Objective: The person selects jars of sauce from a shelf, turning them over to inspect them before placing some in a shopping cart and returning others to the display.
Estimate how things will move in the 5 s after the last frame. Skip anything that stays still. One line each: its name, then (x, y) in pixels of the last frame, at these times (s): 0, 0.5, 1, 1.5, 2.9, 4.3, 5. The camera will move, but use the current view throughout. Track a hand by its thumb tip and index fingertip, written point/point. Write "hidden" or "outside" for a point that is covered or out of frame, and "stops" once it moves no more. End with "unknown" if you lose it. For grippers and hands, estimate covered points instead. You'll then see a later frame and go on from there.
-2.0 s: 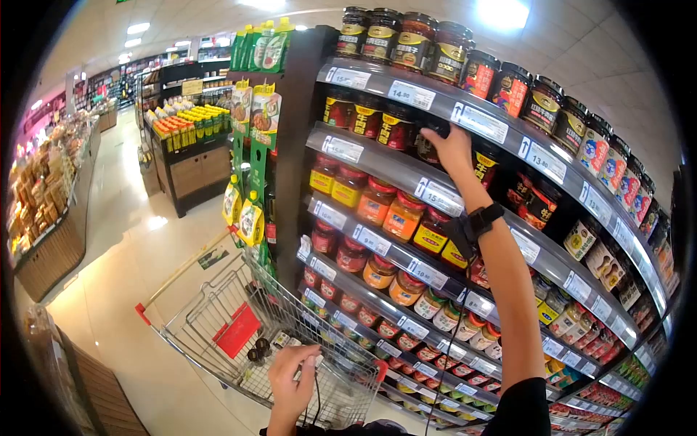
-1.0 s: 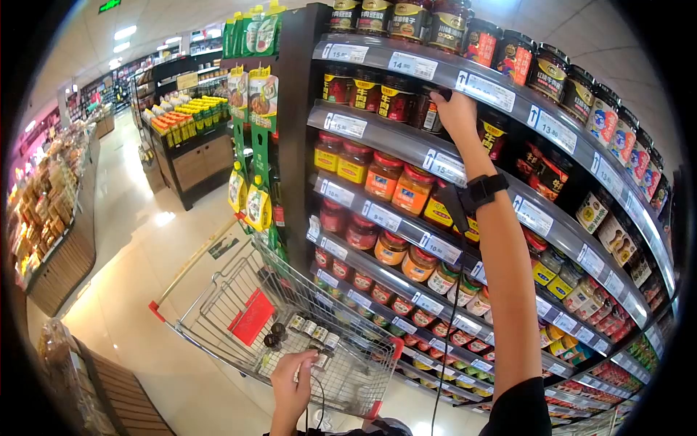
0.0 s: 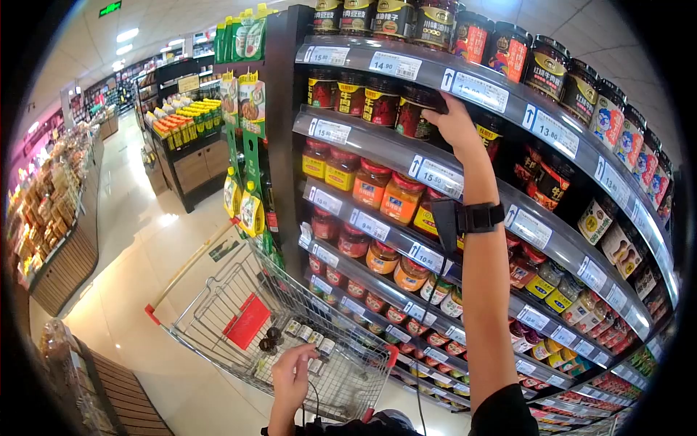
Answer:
white and green label sauce jar: (256, 355) (256, 355) (256, 355) (256, 355) (256, 409) outside (525, 235)
white and green label sauce jar: hidden hidden (315, 365) (315, 365) (310, 362) outside outside
left hand: (305, 353)/(312, 347) (303, 347)/(309, 338) (268, 364)/(264, 357) (253, 370)/(235, 369) (233, 396)/(257, 392) (431, 422)/(450, 431) (590, 301)/(619, 279)
right hand: (413, 104)/(429, 86) (412, 105)/(435, 85) (388, 182)/(405, 155) (323, 360)/(333, 352) (307, 362)/(312, 367) outside outside

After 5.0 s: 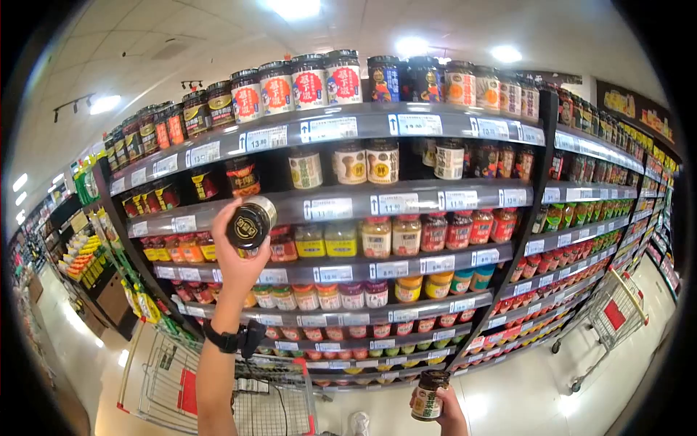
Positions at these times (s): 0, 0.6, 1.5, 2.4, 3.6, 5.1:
white and green label sauce jar: (252, 222) (284, 185) hidden hidden hidden hidden
white and green label sauce jar: (429, 396) (417, 333) (413, 321) (344, 242) (281, 172) hidden
left hand: (262, 237)/(233, 210) (282, 179)/(269, 155) (280, 141)/(283, 138) (354, 266)/(332, 226) (278, 169)/(260, 153) (219, 406)/(215, 403)
right hand: (438, 390)/(423, 382) (423, 326)/(417, 325) (413, 320)/(406, 316) (363, 259)/(348, 225) (402, 282)/(400, 276) (217, 391)/(211, 385)

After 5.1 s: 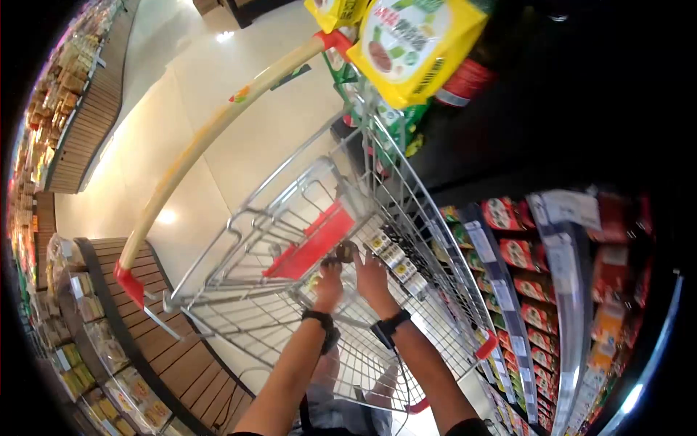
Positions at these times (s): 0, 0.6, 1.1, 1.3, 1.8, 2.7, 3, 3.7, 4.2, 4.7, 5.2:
dark beef sauce jar with yellow lettering: (330, 265) (354, 299) outside outside outside outside outside outside outside outside outside
dark beef sauce jar with yellow lettering: (347, 252) (389, 288) outside outside outside outside outside outside outside outside outside
left hand: (336, 280)/(332, 263) (363, 311)/(356, 284) outside/(457, 434) outside unknown
right hand: (361, 272)/(359, 253) (384, 301)/(402, 273) (506, 435)/outside outside outside outside outside outside outside outside outside

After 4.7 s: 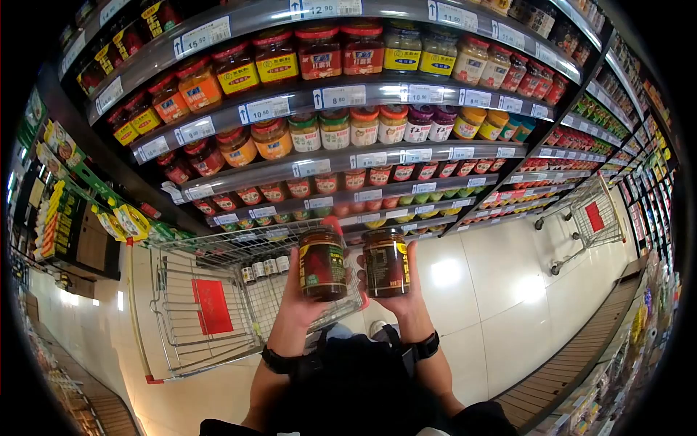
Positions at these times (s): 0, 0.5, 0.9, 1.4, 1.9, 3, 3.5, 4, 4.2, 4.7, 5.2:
dark beef sauce jar with yellow lettering: (322, 265) (309, 282) (297, 283) (294, 291) (296, 286) (302, 275) (314, 276) stops
dark beef sauce jar with yellow lettering: (387, 263) (402, 273) (390, 278) (388, 281) (388, 282) (386, 272) (367, 273) (357, 277) stops
left hand: (287, 247)/(331, 244) (293, 256)/(341, 252) (295, 267)/(327, 250) (292, 274)/(323, 254) (297, 270)/(333, 257) (274, 251)/(324, 245) (285, 245)/(311, 246) (287, 248)/(299, 243) (284, 249)/(295, 245) (278, 251)/(286, 241) (284, 250)/(296, 242)
right hand: (412, 241)/(368, 245) (412, 246)/(374, 252) (401, 248)/(358, 254) (397, 252)/(357, 260) (394, 256)/(356, 261) (411, 246)/(366, 248) (376, 254)/(372, 242) (359, 257)/(360, 244) stops

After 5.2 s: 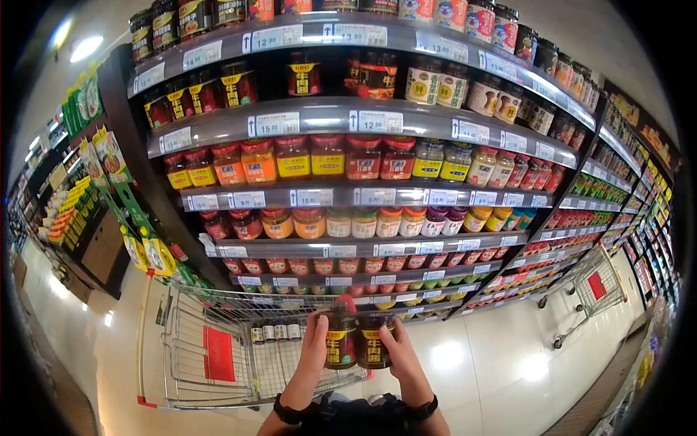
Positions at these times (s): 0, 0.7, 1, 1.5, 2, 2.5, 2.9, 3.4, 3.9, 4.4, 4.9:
dark beef sauce jar with yellow lettering: (340, 340) (326, 339) (317, 340) (286, 333) (230, 328) (222, 331) (220, 333) (236, 334) (234, 339) (234, 344) (227, 347)
dark beef sauce jar with yellow lettering: (375, 340) (361, 338) (351, 339) (330, 302) (232, 186) (247, 85) (264, 78) (275, 79) (271, 82) hidden hidden
left hand: (320, 316)/(328, 312) (307, 317)/(316, 314) (296, 318)/(307, 315) (257, 311)/(285, 311) (207, 314)/(228, 308) (193, 320)/(216, 311) (192, 324)/(215, 314) (205, 325)/(226, 317) (207, 329)/(225, 321) (208, 334)/(226, 326) (199, 337)/(221, 329)
right hand: (380, 326)/(379, 318) (365, 324)/(364, 315) (354, 322)/(354, 315) (322, 315)/(332, 273) (250, 215)/(221, 166) (250, 106)/(255, 78) (267, 85)/(271, 57) (279, 70)/(288, 51) (272, 66)/(274, 45) (240, 85)/(237, 58) (185, 105)/(190, 76)

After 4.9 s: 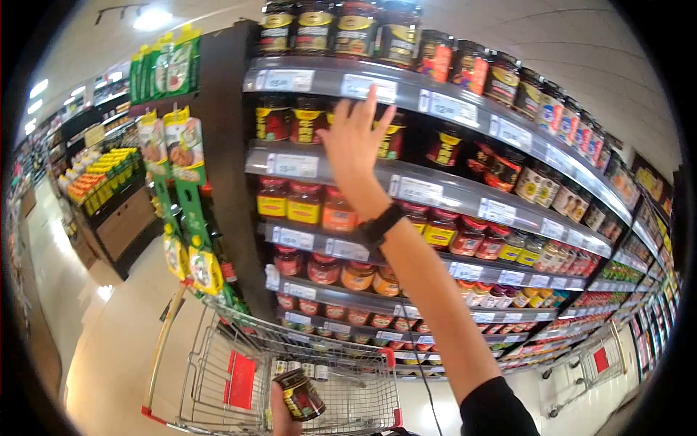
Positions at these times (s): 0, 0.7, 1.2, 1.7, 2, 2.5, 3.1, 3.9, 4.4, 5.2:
dark beef sauce jar with yellow lettering: (301, 396) (299, 394) (308, 388) (316, 388) (314, 390) (320, 391) (320, 389) (315, 391) (315, 390) (303, 398)
dark beef sauce jar with yellow lettering: (346, 124) (346, 151) (428, 225) (461, 256) (466, 262) (470, 268) (510, 216) (446, 147) stops
dark beef sauce jar with yellow lettering: (308, 123) (308, 123) (308, 123) (308, 123) (308, 123) (308, 123) (308, 123) (308, 123) (308, 123) (396, 161)
left hand: (269, 382)/(294, 375) (263, 381)/(291, 374) (274, 376)/(301, 369) (281, 374)/(310, 367) (280, 375)/(308, 368) (286, 375)/(315, 371) (286, 374)/(311, 368) (280, 378)/(308, 371) (280, 377)/(309, 371) (270, 385)/(294, 379)
right hand: (323, 131)/(345, 103) (344, 173)/(353, 150) (465, 206)/(418, 191) (495, 229)/(449, 194) (508, 248)/(461, 201) (498, 249)/(466, 221) (526, 204)/(531, 199) (430, 136)/(454, 125) (360, 167)/(391, 132) (378, 173)/(405, 165)

